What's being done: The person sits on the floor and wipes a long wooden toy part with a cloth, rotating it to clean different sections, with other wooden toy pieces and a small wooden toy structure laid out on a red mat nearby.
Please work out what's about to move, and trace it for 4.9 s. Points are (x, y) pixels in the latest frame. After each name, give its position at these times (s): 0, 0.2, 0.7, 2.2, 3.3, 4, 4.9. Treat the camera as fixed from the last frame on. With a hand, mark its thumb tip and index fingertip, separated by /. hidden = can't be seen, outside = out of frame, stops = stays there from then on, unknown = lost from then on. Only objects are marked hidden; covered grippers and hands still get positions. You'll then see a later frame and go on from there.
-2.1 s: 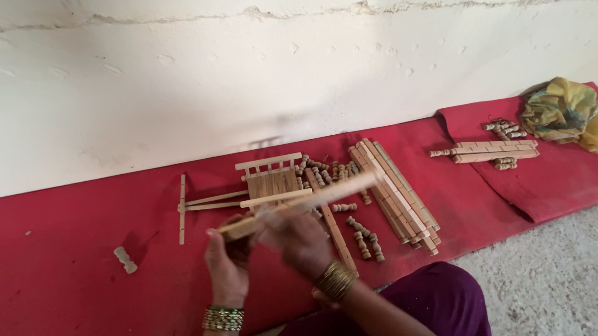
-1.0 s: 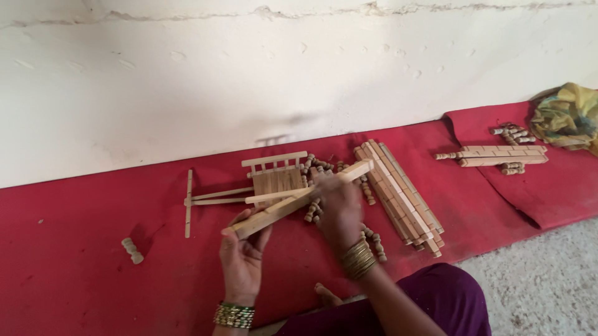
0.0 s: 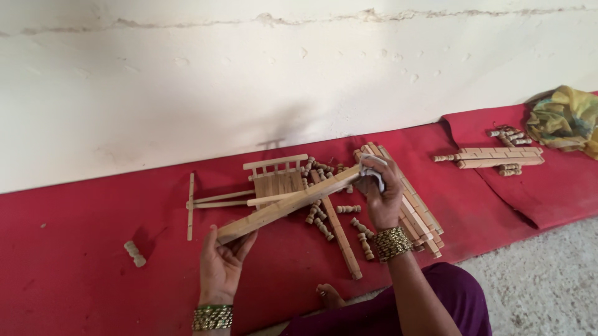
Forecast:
long grooved wooden bar: (292, 203) (293, 202) (305, 204) (285, 201) (299, 195) (286, 186) (298, 188)
small grey-white cloth: (372, 171) (360, 175) (329, 184) (350, 177) (379, 176) (360, 164) (290, 188)
left hand: (210, 224)/(233, 221) (222, 225)/(239, 217) (230, 233)/(247, 222) (197, 230)/(222, 219) (220, 212)/(239, 206) (212, 222)/(229, 209) (237, 229)/(248, 213)
right hand: (367, 175)/(364, 163) (356, 171)/(358, 161) (332, 183)/(330, 180) (344, 176)/(349, 171) (374, 171)/(385, 165) (351, 160)/(351, 152) (301, 193)/(293, 196)

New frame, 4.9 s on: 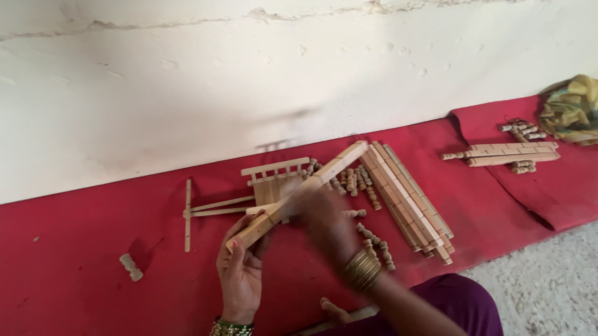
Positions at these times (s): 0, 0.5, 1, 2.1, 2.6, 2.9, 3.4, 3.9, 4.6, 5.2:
long grooved wooden bar: (299, 194) (289, 202) (301, 201) (306, 206) (295, 203) (301, 201) (301, 201) (294, 203) stops
small grey-white cloth: (290, 196) (365, 158) (284, 202) (250, 235) (356, 161) (249, 240) (332, 172) (320, 177) (369, 168) (337, 168)
left hand: (234, 240)/(246, 222) (219, 239)/(235, 222) (227, 241)/(242, 225) (227, 235)/(252, 228) (207, 236)/(241, 223) (215, 236)/(246, 224) (216, 238)/(247, 225) (203, 237)/(235, 231) (210, 229)/(235, 228) (199, 231)/(233, 226)
right hand: (302, 201)/(293, 204) (359, 153)/(359, 146) (298, 205)/(290, 195) (276, 229)/(264, 227) (351, 163)/(343, 158) (270, 239)/(257, 228) (340, 180)/(327, 167) (326, 190)/(314, 181) (356, 165)/(359, 155) (326, 172)/(323, 173)

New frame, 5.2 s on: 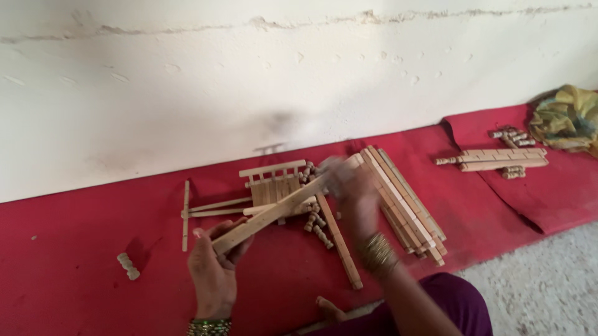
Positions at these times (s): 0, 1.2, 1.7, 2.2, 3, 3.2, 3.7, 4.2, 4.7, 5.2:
long grooved wooden bar: (289, 203) (300, 205) (297, 207) (291, 202) (292, 210) (298, 209) (309, 203) (296, 202) (287, 209) (317, 217)
small grey-white cloth: (333, 171) (248, 245) (377, 161) (364, 163) (373, 174) (382, 169) (249, 246) (343, 178) (344, 175) (249, 248)
left hand: (197, 231)/(230, 226) (220, 234)/(250, 228) (209, 230)/(237, 223) (205, 229)/(230, 225) (201, 227)/(230, 220) (208, 224)/(238, 225) (223, 229)/(257, 233) (202, 224)/(237, 225) (198, 229)/(232, 230) (224, 233)/(253, 236)
right hand: (322, 175)/(319, 176) (255, 256)/(245, 251) (376, 164)/(374, 153) (360, 166)/(355, 155) (372, 172)/(369, 160) (379, 171)/(381, 156) (270, 244)/(252, 237) (340, 182)/(340, 178) (343, 175)/(338, 173) (271, 246)/(260, 238)

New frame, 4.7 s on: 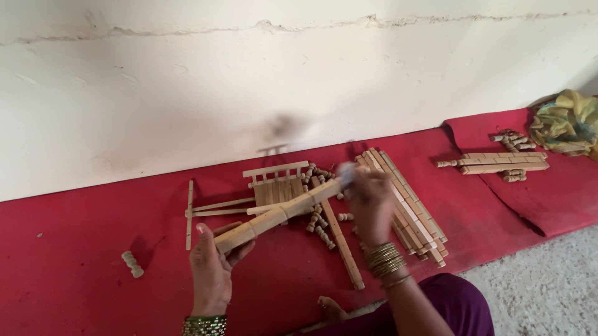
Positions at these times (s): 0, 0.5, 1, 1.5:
long grooved wooden bar: (290, 209) (320, 218) (295, 212) (285, 207)
small grey-white cloth: (347, 176) (252, 247) (376, 175) (362, 178)
left hand: (202, 228)/(235, 229) (228, 233)/(255, 236) (216, 227)/(237, 227) (197, 223)/(221, 217)
right hand: (345, 176)/(340, 174) (273, 245)/(263, 237) (374, 175)/(369, 167) (366, 175)/(368, 166)

